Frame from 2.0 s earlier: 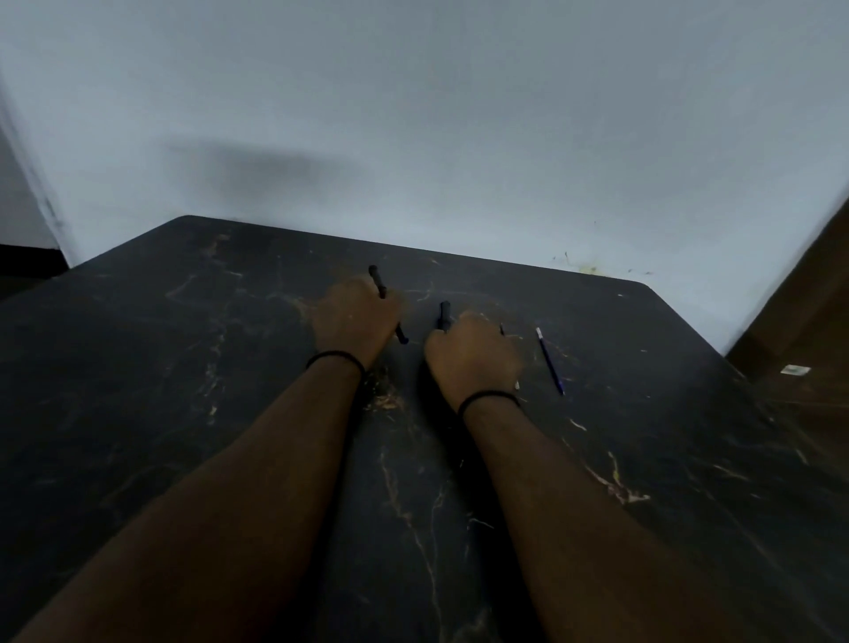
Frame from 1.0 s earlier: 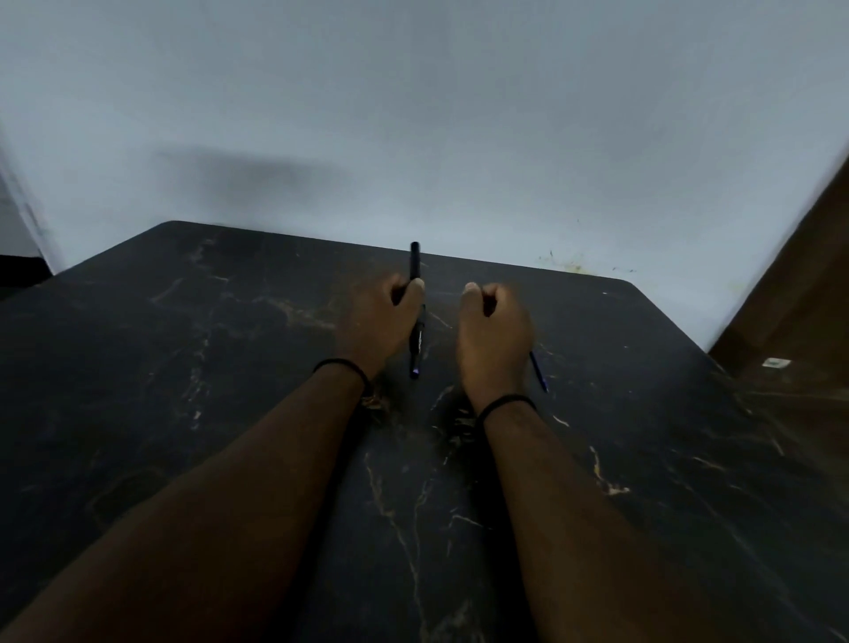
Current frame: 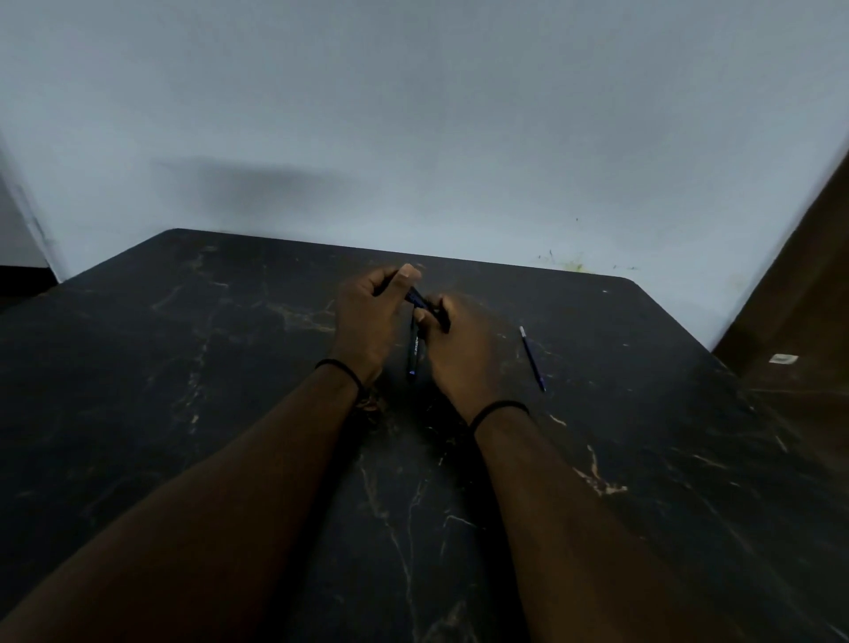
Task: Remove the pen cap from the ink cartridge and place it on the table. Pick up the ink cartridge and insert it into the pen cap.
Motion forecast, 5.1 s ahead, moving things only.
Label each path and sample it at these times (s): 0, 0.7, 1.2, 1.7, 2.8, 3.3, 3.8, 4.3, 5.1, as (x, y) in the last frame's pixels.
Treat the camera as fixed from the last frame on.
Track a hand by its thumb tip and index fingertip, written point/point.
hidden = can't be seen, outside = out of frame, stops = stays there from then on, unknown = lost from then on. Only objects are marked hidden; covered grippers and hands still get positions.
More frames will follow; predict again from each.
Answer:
black pen (barrel): (430, 308) (410, 310) (454, 307) (474, 294) (431, 340) (434, 345) (426, 339) (437, 338) (446, 335)
black pen cap: (410, 292) (396, 284) hidden hidden (353, 337) stops
black pen grip with blue tip: hidden hidden (439, 282) (467, 262) (438, 289) (445, 295) (435, 289) (460, 288) (457, 282)
blue ink cartridge: (488, 349) (488, 349) (488, 349) (488, 349) (488, 349) (486, 349) (532, 268) (570, 260) (567, 255)
left hand: (405, 268)/(417, 279) (384, 262)/(402, 292) (357, 301)/(343, 316) (359, 297)/(340, 308) (438, 283)/(451, 301) (443, 290)/(453, 308) (436, 287)/(441, 303) (461, 292)/(462, 295) (449, 281)/(465, 292)
right hand: (419, 307)/(419, 317) (402, 298)/(409, 333) (445, 289)/(449, 323) (472, 285)/(454, 284) (530, 320)/(529, 338) (493, 338)/(504, 343) (504, 295)/(517, 299) (537, 268)/(539, 271) (537, 274)/(542, 268)

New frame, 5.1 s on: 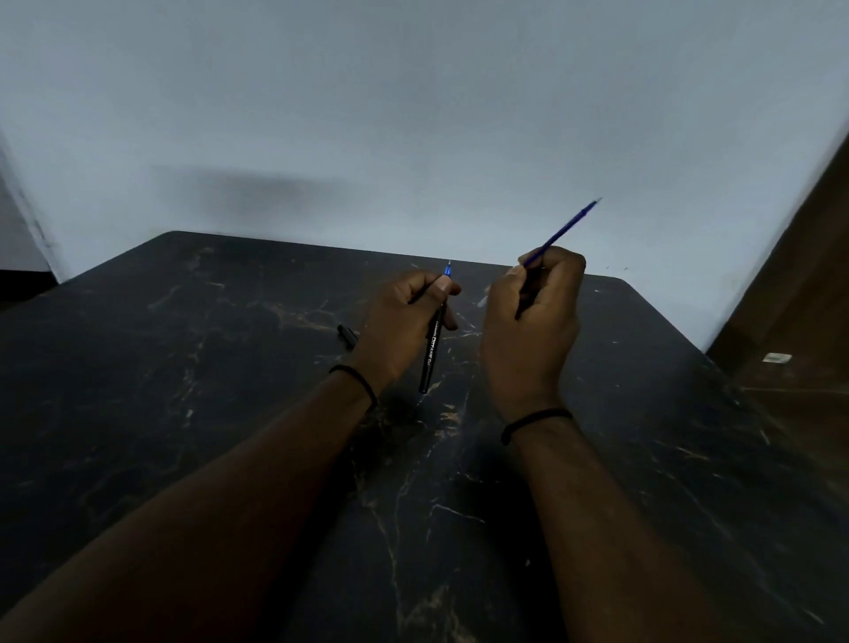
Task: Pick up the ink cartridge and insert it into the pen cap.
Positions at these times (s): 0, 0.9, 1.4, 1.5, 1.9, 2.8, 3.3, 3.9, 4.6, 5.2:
black pen (barrel): (435, 331) (424, 330) (429, 329) (425, 319) (418, 328) (426, 333) (440, 321) (439, 320) (462, 318) (481, 303)
black pen grip with blue tip: (446, 280) (421, 280) (414, 280) (407, 277) (408, 280) (413, 280) (423, 286) (418, 283) (358, 266) (463, 313)
blue ink cartridge: (543, 249) (473, 346) hidden hidden hidden hidden hidden hidden hidden (478, 359)
blue ink cartridge: hidden hidden hidden hidden hidden hidden hidden hidden (432, 296) (520, 249)
left hand: (438, 279)/(455, 290) (416, 277)/(431, 282) (411, 277)/(425, 280) (403, 273)/(419, 276) (407, 266)/(435, 268) (420, 271)/(433, 278) (434, 281)/(447, 292) (430, 276)/(443, 286) (360, 253)/(377, 265) (469, 321)/(479, 324)
right hand: (521, 270)/(526, 264) (478, 347)/(488, 364) (447, 298)/(467, 345) (426, 306)/(444, 347) (418, 320)/(399, 344) (415, 319)/(419, 327) (421, 322)/(433, 324) (430, 320)/(435, 338) (439, 302)/(436, 313) (521, 250)/(523, 257)

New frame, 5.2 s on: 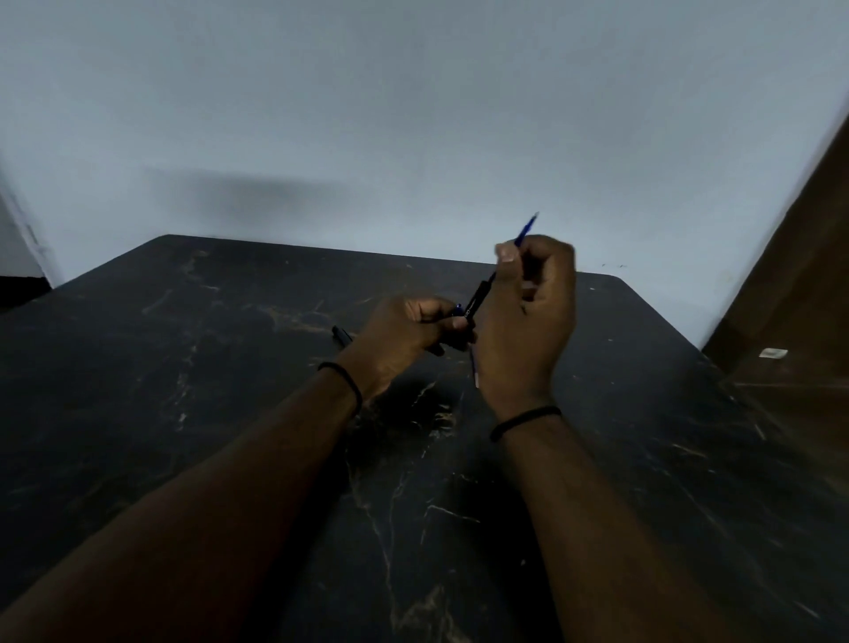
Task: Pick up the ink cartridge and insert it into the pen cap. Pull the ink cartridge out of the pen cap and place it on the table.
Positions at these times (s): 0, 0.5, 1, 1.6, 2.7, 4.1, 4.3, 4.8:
black pen (barrel): (475, 302) (425, 278) (422, 279) (426, 282) (427, 281) (438, 297) (445, 296) (470, 286)
black pen grip with blue tip: (456, 313) (410, 285) (409, 285) (413, 286) (413, 285) (431, 297) (434, 297) (425, 287)
blue ink cartridge: (474, 363) (474, 363) (474, 363) (474, 363) (474, 363) (519, 262) (499, 256) (496, 247)
blue ink cartridge: (512, 248) (512, 264) (540, 314) (520, 349) hidden hidden hidden hidden
left hand: (463, 321)/(472, 323) (418, 289)/(429, 291) (418, 288)/(427, 291) (421, 290)/(428, 292) (421, 291)/(428, 294) (432, 305)/(440, 303) (437, 304)/(446, 303) (434, 291)/(445, 289)
right hand: (513, 249)/(515, 255) (516, 284)/(526, 285) (550, 325)/(542, 331) (521, 350)/(526, 359) (506, 324)/(513, 341) (493, 273)/(495, 273) (476, 275)/(476, 279) (475, 272)/(472, 281)

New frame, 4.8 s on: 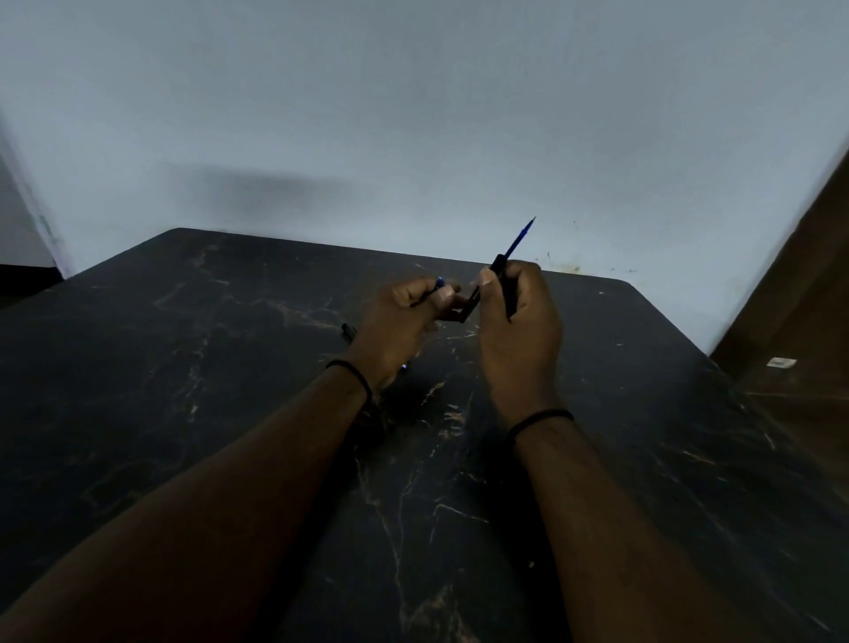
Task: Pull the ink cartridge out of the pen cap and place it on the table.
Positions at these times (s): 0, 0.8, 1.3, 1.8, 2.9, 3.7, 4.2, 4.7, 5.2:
black pen (barrel): (483, 286) (459, 326) (459, 328) (459, 322) (446, 318) stops
black pen grip with blue tip: (436, 286) (391, 281) (392, 281) (416, 284) (421, 291) stops
blue ink cartridge: (511, 248) (419, 302) (418, 303) hidden hidden hidden hidden hidden hidden
left hand: (446, 291)/(456, 288) (375, 266)/(405, 269) (377, 266)/(407, 271) (419, 271)/(435, 285) (423, 279)/(439, 292) stops
right hand: (488, 273)/(485, 281) (442, 319)/(446, 339) (439, 319)/(444, 339) (441, 315)/(440, 312) (447, 308)/(445, 334) (441, 310)/(444, 321) (437, 318)/(449, 314) (437, 320)/(448, 317) (437, 319)/(443, 325)

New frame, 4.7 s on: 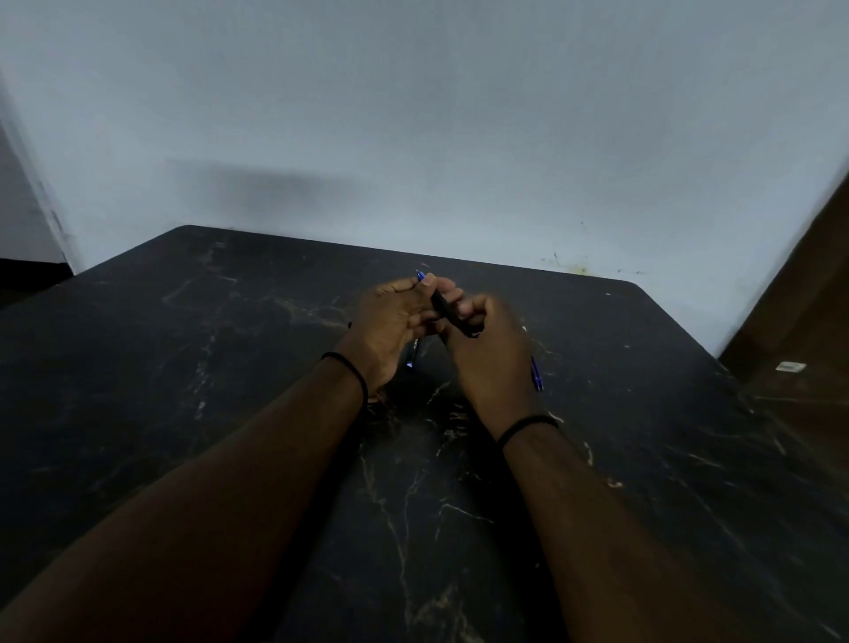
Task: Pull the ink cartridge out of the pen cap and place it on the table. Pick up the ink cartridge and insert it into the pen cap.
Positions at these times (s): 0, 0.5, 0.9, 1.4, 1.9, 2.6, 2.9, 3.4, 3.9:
black pen cap: (350, 325) hidden hidden hidden hidden (386, 284) (398, 286) (404, 288) (393, 289)
left hand: (431, 279)/(451, 289) (433, 281)/(449, 292) (432, 278)/(444, 293) (425, 278)/(435, 290) (371, 306)/(351, 315) (376, 274)/(389, 286) (390, 282)/(409, 283) (395, 285)/(408, 290) (385, 275)/(396, 281)
right hand: (444, 319)/(455, 317) (444, 319)/(450, 324) (443, 315)/(445, 321) (436, 314)/(428, 335) (456, 303)/(443, 325) (447, 315)/(443, 308) (460, 314)/(453, 299) (464, 315)/(459, 303) (457, 317)/(453, 306)

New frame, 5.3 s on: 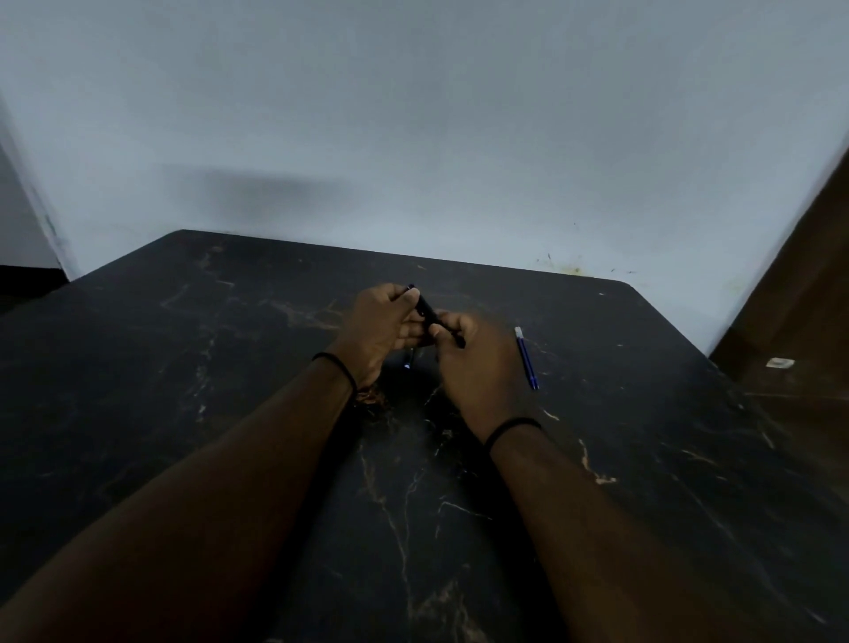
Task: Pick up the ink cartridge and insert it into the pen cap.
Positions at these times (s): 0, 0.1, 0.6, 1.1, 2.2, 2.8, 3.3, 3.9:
black pen (barrel): (434, 318) (429, 315) (414, 311) (406, 317) (408, 320) (434, 326) (437, 333) (432, 334)
black pen cap: (418, 300) (414, 295) (388, 284) (386, 281) (393, 282) (430, 294) (435, 320) (433, 318)
left hand: (416, 291)/(424, 304) (410, 284)/(418, 297) (389, 279)/(397, 288) (385, 277)/(397, 282) (391, 282)/(404, 286) (386, 284)/(391, 301) (386, 299)/(390, 319) (385, 298)/(389, 318)
right hand: (438, 324)/(429, 322) (426, 326)/(422, 322) (427, 332)/(426, 342) (423, 333)/(409, 349) (419, 335)/(414, 352) (437, 335)/(435, 358) (437, 338)/(445, 363) (429, 334)/(436, 353)

